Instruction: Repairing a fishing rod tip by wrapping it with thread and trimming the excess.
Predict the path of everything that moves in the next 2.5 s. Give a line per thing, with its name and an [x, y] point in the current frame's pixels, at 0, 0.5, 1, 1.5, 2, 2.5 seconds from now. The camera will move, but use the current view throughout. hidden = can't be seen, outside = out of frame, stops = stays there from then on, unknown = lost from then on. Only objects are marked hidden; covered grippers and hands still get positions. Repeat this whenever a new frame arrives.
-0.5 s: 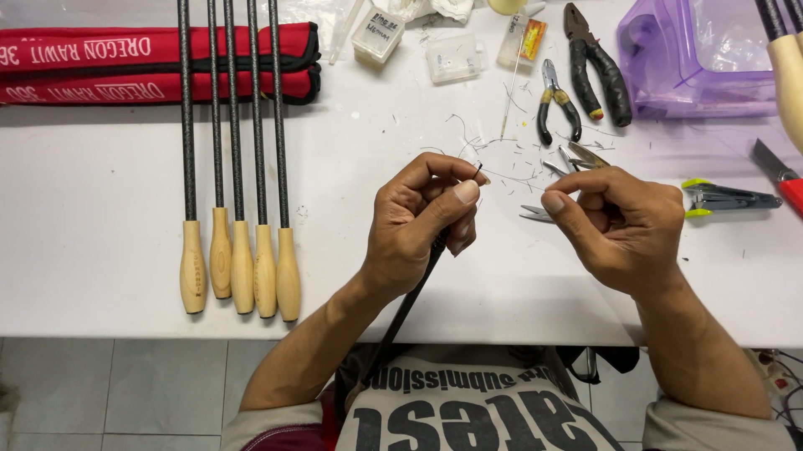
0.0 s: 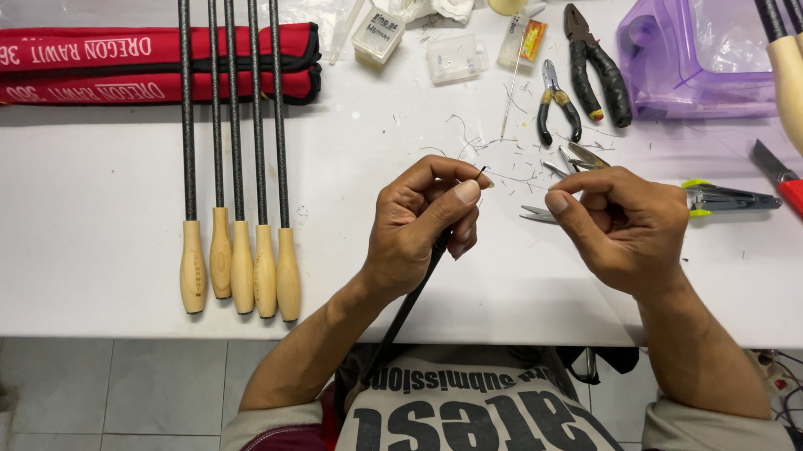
black fishing rod: [422, 278] [422, 281] [423, 281] [413, 300] [417, 291] [418, 286]

